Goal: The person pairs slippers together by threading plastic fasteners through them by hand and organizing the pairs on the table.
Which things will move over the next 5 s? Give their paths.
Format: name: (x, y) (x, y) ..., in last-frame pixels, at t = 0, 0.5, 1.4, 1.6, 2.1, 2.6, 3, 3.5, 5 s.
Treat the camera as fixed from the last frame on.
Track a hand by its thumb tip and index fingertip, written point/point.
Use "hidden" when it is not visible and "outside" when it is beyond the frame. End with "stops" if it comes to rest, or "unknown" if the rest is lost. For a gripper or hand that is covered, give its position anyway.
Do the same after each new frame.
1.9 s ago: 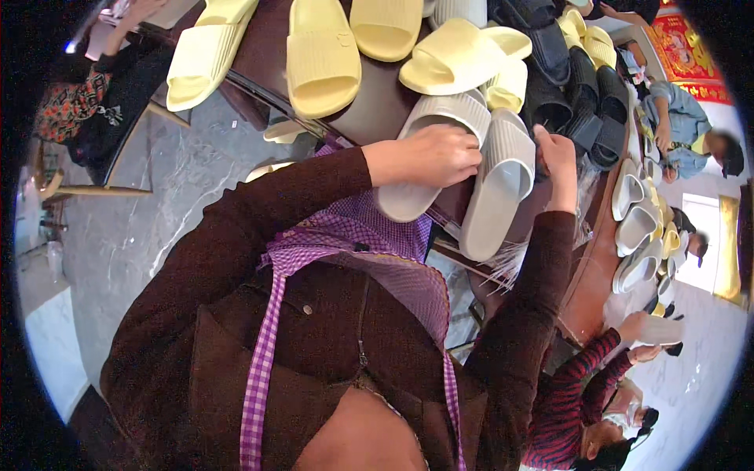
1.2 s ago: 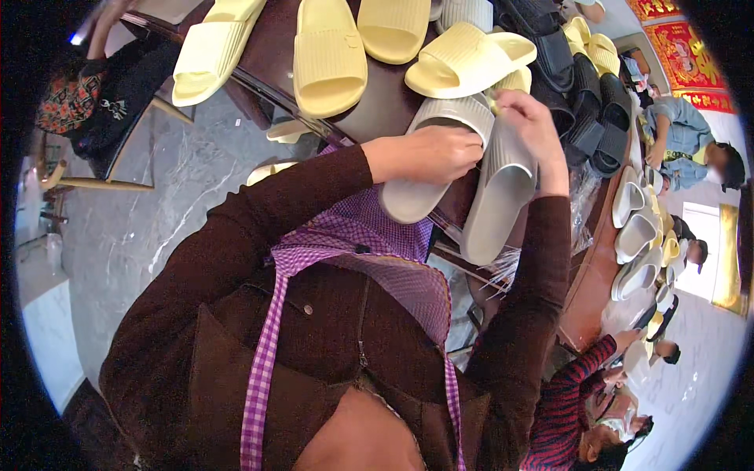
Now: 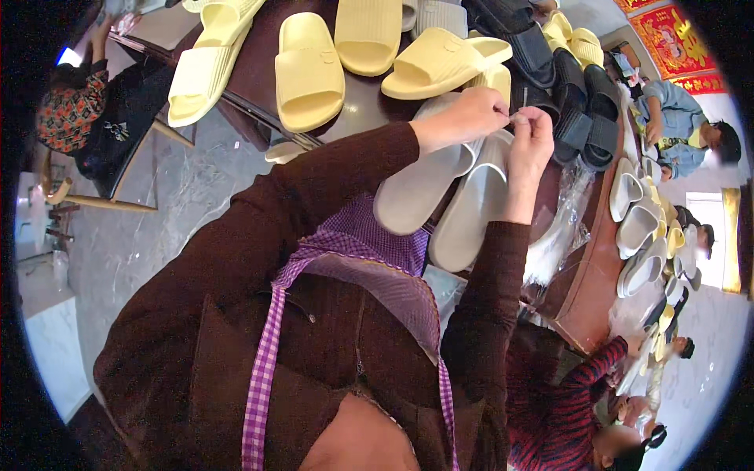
grey slipper: (474, 205) (474, 205) (474, 205) (474, 205) (474, 205) (474, 205) (474, 205) (474, 205) (470, 180)
yellow slipper: (368, 29) (368, 29) (368, 29) (368, 29) (368, 29) (368, 29) (368, 29) (368, 29) (391, 29)
left hand: (505, 119)/(503, 115) (502, 114)/(503, 115) (502, 115)/(502, 116) (501, 115)/(500, 115) (500, 116)/(501, 115) (501, 119)/(502, 120) (503, 121)/(506, 122) (505, 126)/(508, 127) outside/(413, 1)
right hand: (521, 115)/(522, 112) (520, 125)/(518, 127) (513, 129)/(510, 133) (512, 129)/(509, 134) (511, 128)/(510, 133) (506, 130)/(507, 132) (515, 131)/(511, 135) (513, 133)/(511, 138) (469, 173)/(481, 184)

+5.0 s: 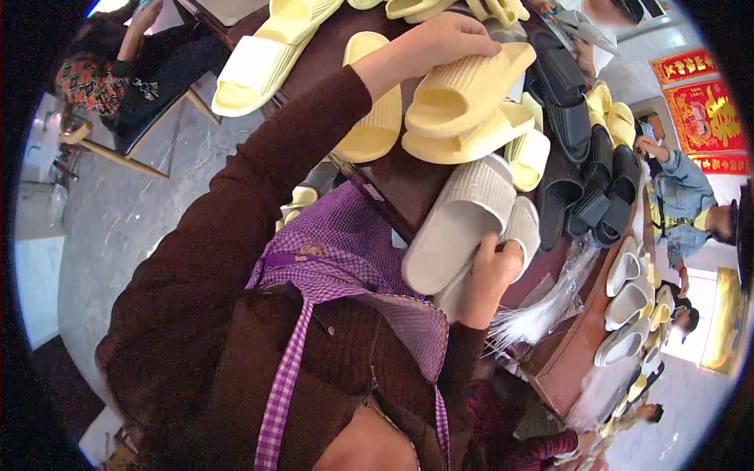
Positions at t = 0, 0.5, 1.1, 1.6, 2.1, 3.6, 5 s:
grey slipper: (459, 224) (573, 198) (532, 181) (655, 338) (612, 330) (603, 336) (603, 336)
grey slipper: (501, 253) (563, 299) (519, 238) (658, 351) (637, 338) hidden hidden
yellow slipper: (469, 89) (498, 144) (502, 163) (642, 321) hidden hidden hidden
yellow slipper: (469, 138) (444, 145) (471, 167) (625, 333) hidden hidden hidden
yellow slipper: (528, 147) (528, 147) (528, 147) (528, 147) (528, 147) (528, 147) (492, 151)
left hand: (498, 51)/(490, 60) (522, 141)/(538, 124) (484, 119)/(499, 133) (643, 320)/(645, 315) (588, 319)/(584, 309) outside (365, 127)/(365, 84)
right hand: (492, 234)/(500, 246) (587, 211)/(582, 200) (554, 193)/(556, 180) (660, 360)/(655, 347) (616, 316)/(622, 315) (492, 218)/(500, 186) (511, 160)/(512, 152)

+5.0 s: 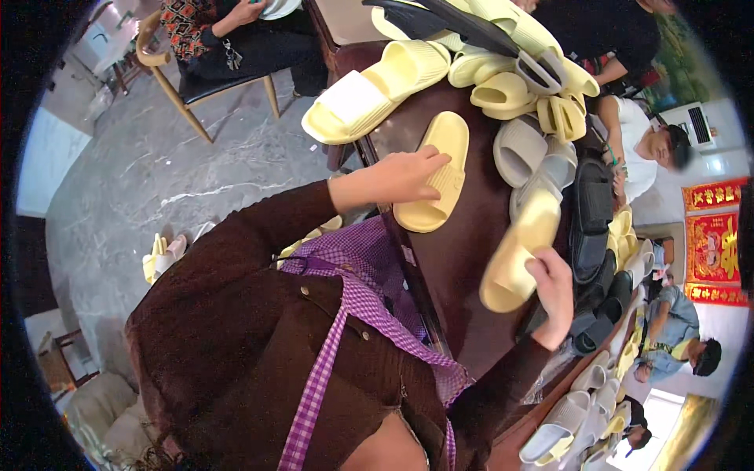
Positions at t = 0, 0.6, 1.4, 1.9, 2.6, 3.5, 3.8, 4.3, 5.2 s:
yellow slipper: (432, 172) (435, 199) (442, 198) (442, 216) (443, 207) (453, 176) (462, 183) (441, 213) (258, 236)
yellow slipper: (520, 251) (491, 206) (493, 201) (492, 231) (511, 226) (501, 234) (508, 237) (490, 236) (347, 204)
pale yellow slipper: (351, 106) (351, 106) (351, 106) (351, 106) (355, 94) (393, 81) stops
pale yellow slipper: (406, 68) (406, 68) (406, 68) (406, 68) (429, 103) (457, 114) stops
left hand: (433, 196)/(445, 160) (459, 210)/(472, 190) (468, 210)/(470, 201) (455, 206)/(467, 187) (323, 93)/(317, 76) (381, 104)/(382, 85) (437, 192)/(459, 162) (407, 210)/(428, 180) (245, 249)/(243, 237)
right hand: (532, 263)/(535, 257) (490, 217)/(493, 210) (519, 257)/(533, 243) (480, 253)/(497, 223) (456, 233)/(468, 211) (502, 206)/(512, 189) (504, 257)/(512, 247) (485, 239)/(495, 228) (327, 209)/(330, 203)

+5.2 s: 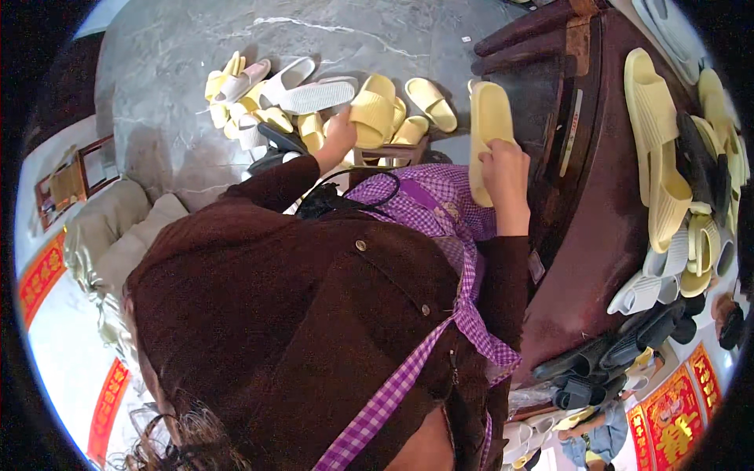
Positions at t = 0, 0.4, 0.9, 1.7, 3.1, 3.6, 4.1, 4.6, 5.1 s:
yellow slipper: (372, 112) (433, 98) (460, 105) (460, 105) hidden hidden hidden hidden hidden
yellow slipper: (490, 141) (510, 124) (484, 121) (484, 121) hidden hidden hidden hidden hidden
pale yellow slipper: (648, 106) (648, 106) (648, 106) (624, 77) (556, 282) (568, 310) stops
pale yellow slipper: (667, 194) (667, 194) (667, 194) (663, 192) (545, 349) stops
left hand: (351, 121)/(355, 106) (418, 109)/(415, 90) (449, 107)/(448, 89) (627, 45)/(612, 27) (620, 301)/(630, 299) (569, 347)/(578, 347) (542, 360)/(549, 361) (522, 390)/(529, 394) (517, 386)/(520, 389)
right hand: (485, 154)/(492, 149) (510, 140)/(516, 130) (500, 232)/(510, 217) (658, 237)/(653, 220) (551, 371)/(557, 370) (506, 393)/(506, 394) (507, 391)/(505, 391) (504, 401)/(505, 400) (492, 398)/(497, 398)

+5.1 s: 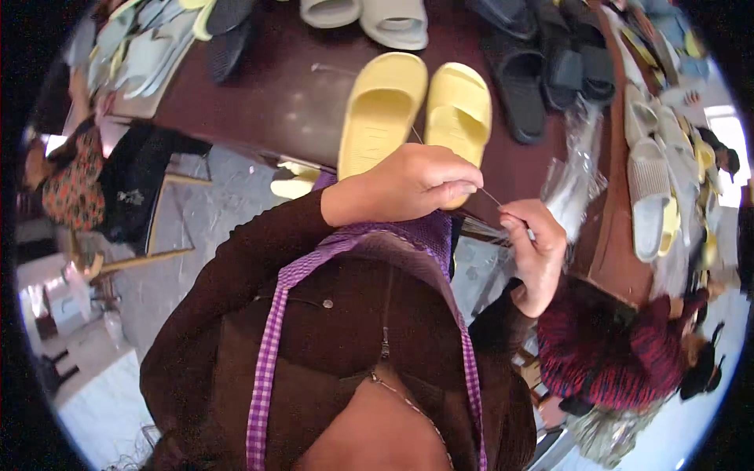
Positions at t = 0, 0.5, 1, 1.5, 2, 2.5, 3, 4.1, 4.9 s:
pale yellow slipper: (381, 118) (381, 118) (381, 118) (381, 118) (381, 118) (381, 118) (381, 118) (380, 124) (387, 135)
thin plastic fastener: (485, 194) (429, 204) (437, 164) (454, 167) hidden hidden hidden (433, 38) (444, 50)
left hand: (463, 188)/(472, 181) (394, 210)/(394, 210) (422, 177)/(410, 176) (442, 197)/(427, 197) (452, 151)/(437, 154) (454, 148)/(444, 150) (460, 172)/(446, 167) (411, 118)/(413, 107) (442, 45)/(446, 52)
right hand: (509, 220)/(508, 213) (464, 206)/(455, 198) (462, 155)/(454, 149) (466, 150)/(464, 145) (474, 131)/(460, 116) (481, 76)/(489, 78) (487, 72)/(490, 70) (440, 48)/(435, 49) (451, 61)/(445, 58)

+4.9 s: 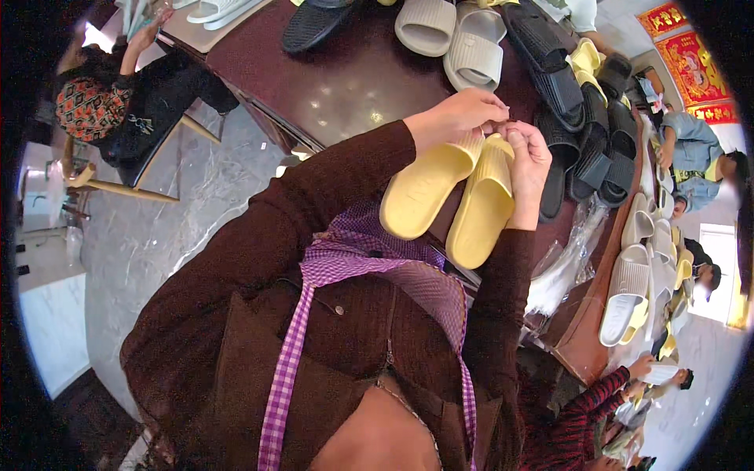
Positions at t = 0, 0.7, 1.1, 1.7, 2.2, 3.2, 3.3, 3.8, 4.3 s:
pale yellow slipper: (434, 180) (434, 180) (434, 180) (434, 180) (434, 180) (504, 246) (530, 249) hidden hidden
pale yellow slipper: (483, 203) (483, 203) (483, 203) (483, 203) (491, 204) (567, 265) (600, 302) hidden hidden
thin plastic fastener: (507, 120) (508, 127) (505, 129) (490, 121) hidden hidden hidden hidden hidden
left hand: (507, 115)/(507, 121) (505, 123)/(503, 127) (502, 125)/(501, 130) (481, 117)/(487, 118) (437, 95)/(440, 84) unknown
right hand: (509, 132)/(505, 128) (510, 135)/(506, 134) (507, 135)/(504, 135) (507, 135)/(505, 128) (469, 196)/(480, 192) (539, 249)/(541, 236) (571, 280)/(577, 267) (661, 273)/(667, 267) (641, 464)/(621, 450)

